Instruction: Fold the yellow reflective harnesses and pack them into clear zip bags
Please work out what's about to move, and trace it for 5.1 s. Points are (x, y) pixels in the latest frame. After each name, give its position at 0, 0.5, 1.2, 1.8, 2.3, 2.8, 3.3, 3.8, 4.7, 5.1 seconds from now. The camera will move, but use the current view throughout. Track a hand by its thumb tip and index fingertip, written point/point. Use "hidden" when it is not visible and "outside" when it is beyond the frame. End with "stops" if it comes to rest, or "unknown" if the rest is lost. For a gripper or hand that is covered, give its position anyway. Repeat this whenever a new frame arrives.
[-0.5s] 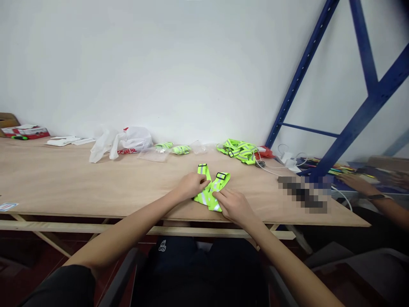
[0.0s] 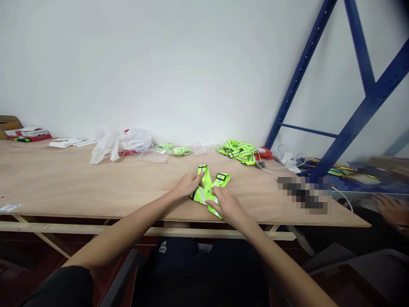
yellow reflective harness: (209, 191) (208, 190) (209, 190) (213, 192) (212, 191) (212, 195) (213, 198) (213, 191) (216, 194) (217, 195)
left hand: (204, 171)/(201, 186) (197, 201)/(204, 191) (202, 199)/(204, 183) (206, 196)/(209, 189) (207, 200)/(211, 192) (208, 205)/(210, 197) (211, 212)/(206, 206) (216, 183)/(211, 180) (214, 188)/(213, 185) (212, 208)/(219, 188)
right hand: (208, 200)/(212, 199) (205, 200)/(210, 196) (205, 200)/(210, 196) (222, 203)/(226, 193) (220, 190)/(215, 188) (208, 221)/(207, 191) (215, 201)/(216, 205) (215, 180)/(219, 180) (220, 184)/(218, 174) (220, 185)/(221, 174)

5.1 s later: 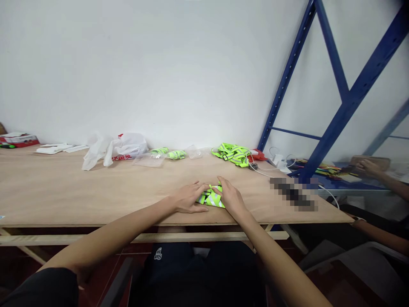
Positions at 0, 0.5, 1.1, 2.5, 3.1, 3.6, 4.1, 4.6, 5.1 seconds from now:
yellow reflective harness: (212, 197) (217, 195) (217, 195) (209, 195) (210, 191) (216, 189) (218, 189) (218, 189) (232, 195)
clear zip bag: (148, 161) (148, 161) (148, 161) (148, 161) (148, 161) (151, 163) (187, 175) (188, 182) (201, 189)
left hand: (208, 210)/(214, 190) (208, 203)/(216, 196) (208, 202)/(215, 196) (204, 204)/(206, 200) (206, 186)/(206, 183) (163, 171)/(163, 171) (170, 161)/(172, 162) (175, 183)/(184, 171) (199, 202)/(202, 181)
right hand: (215, 187)/(216, 176) (220, 182)/(218, 181) (222, 182)/(221, 189) (206, 202)/(205, 187) (208, 195)/(207, 186) (215, 194)/(215, 185) (215, 194)/(215, 185) (215, 194)/(215, 185) (229, 200)/(225, 191)

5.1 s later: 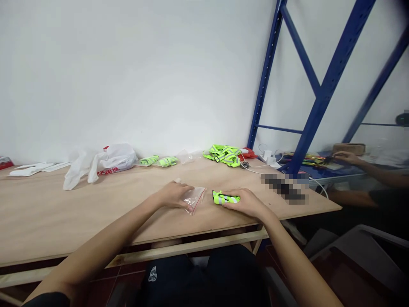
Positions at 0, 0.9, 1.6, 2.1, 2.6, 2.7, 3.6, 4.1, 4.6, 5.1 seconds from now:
yellow reflective harness: (226, 198) (225, 205) (219, 206) (223, 206) (219, 207) (217, 207) (218, 205) (218, 200) (228, 197) (227, 198)
clear zip bag: (190, 197) (191, 200) (193, 202) (189, 199) (193, 202) (194, 201) (191, 198) (188, 195) (196, 199) (203, 201)
left hand: (193, 210)/(195, 187) (206, 217)/(213, 189) (210, 217)/(218, 189) (204, 207)/(210, 190) (207, 225)/(219, 197) (210, 226)/(222, 198) (211, 220)/(216, 190) (210, 210)/(213, 193) (220, 210)/(227, 194) (218, 210)/(228, 196)
right hand: (223, 204)/(218, 194) (222, 211)/(217, 199) (219, 212)/(213, 202) (222, 212)/(216, 200) (219, 211)/(214, 201) (218, 212)/(213, 201) (218, 212)/(221, 195) (222, 205)/(219, 196) (232, 196)/(231, 186) (230, 202)/(229, 186)

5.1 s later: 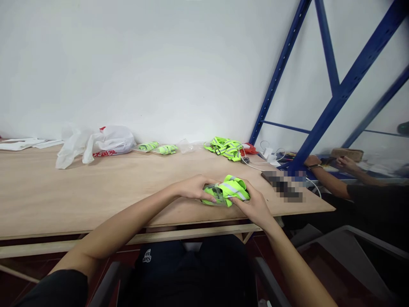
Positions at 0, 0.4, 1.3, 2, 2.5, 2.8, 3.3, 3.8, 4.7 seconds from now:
yellow reflective harness: (228, 191) (229, 190) (219, 194) (222, 193) (215, 195) (215, 196) (209, 193) (208, 193) (200, 188)
clear zip bag: (208, 194) (207, 190) (196, 186) (198, 187) (200, 188) (204, 191) (203, 192) (204, 191) (200, 189)
left hand: (218, 203)/(228, 189) (227, 205)/(233, 191) (219, 206)/(226, 189) (221, 205)/(227, 190) (222, 209)/(229, 187) (218, 214)/(229, 184) (220, 207)/(224, 190) (213, 209)/(224, 188) (218, 204)/(226, 193)
right hand: (230, 195)/(231, 179) (229, 194)/(230, 177) (226, 198)/(219, 187) (226, 195)/(222, 189) (221, 198)/(218, 193) (218, 203)/(216, 186) (223, 198)/(220, 198) (220, 199)/(217, 196) (219, 203)/(208, 201)

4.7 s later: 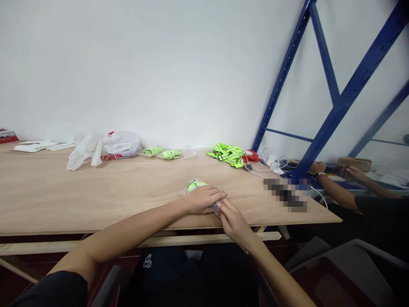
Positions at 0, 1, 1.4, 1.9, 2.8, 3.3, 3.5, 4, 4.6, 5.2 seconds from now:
yellow reflective harness: (202, 193) (206, 198) (206, 196) (208, 195) (203, 192) (201, 187) (201, 188) (201, 188) (204, 199) (190, 188)
left hand: (220, 210)/(228, 198) (209, 223)/(221, 193) (203, 182)/(207, 180) (207, 186)/(211, 186) (221, 212)/(226, 195) (221, 209)/(228, 199) (220, 208)/(226, 199) (219, 213)/(226, 195) (209, 222)/(223, 192) (212, 224)/(222, 197)
right hand: (221, 209)/(210, 206) (218, 210)/(214, 207) (216, 210)/(215, 215) (214, 205)/(211, 207) (217, 200)/(215, 203) (213, 206)/(212, 212) (213, 205)/(210, 212) (218, 203)/(212, 200) (216, 206)/(206, 203) (210, 208)/(203, 208)

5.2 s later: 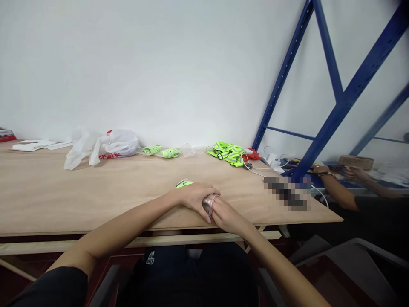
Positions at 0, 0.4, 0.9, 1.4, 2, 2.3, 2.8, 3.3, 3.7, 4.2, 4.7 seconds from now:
yellow reflective harness: (189, 188) (188, 188) (187, 188) (187, 185) (186, 184) (186, 184) (187, 186) (187, 185) (196, 189) (195, 202) (195, 204)
clear zip bag: (194, 194) (193, 194) (192, 194) (190, 191) (191, 193) (190, 190) (191, 192) (190, 192) (194, 190) (195, 205) (195, 206)
left hand: (211, 224)/(222, 197) (210, 226)/(221, 199) (210, 228)/(222, 201) (211, 232)/(218, 203) (212, 192)/(219, 196) (212, 197)/(217, 197) (207, 197)/(217, 187) (209, 200)/(220, 193) (199, 224)/(208, 207) (183, 237)/(196, 231) (178, 220)/(186, 219)
right hand: (209, 208)/(202, 208) (203, 210)/(193, 204) (199, 216)/(190, 199) (200, 213)/(192, 208) (198, 212)/(188, 206) (205, 217)/(197, 213) (216, 208)/(209, 196) (217, 208)/(209, 200) (217, 210)/(210, 205) (218, 229)/(209, 225) (221, 221)/(214, 221)

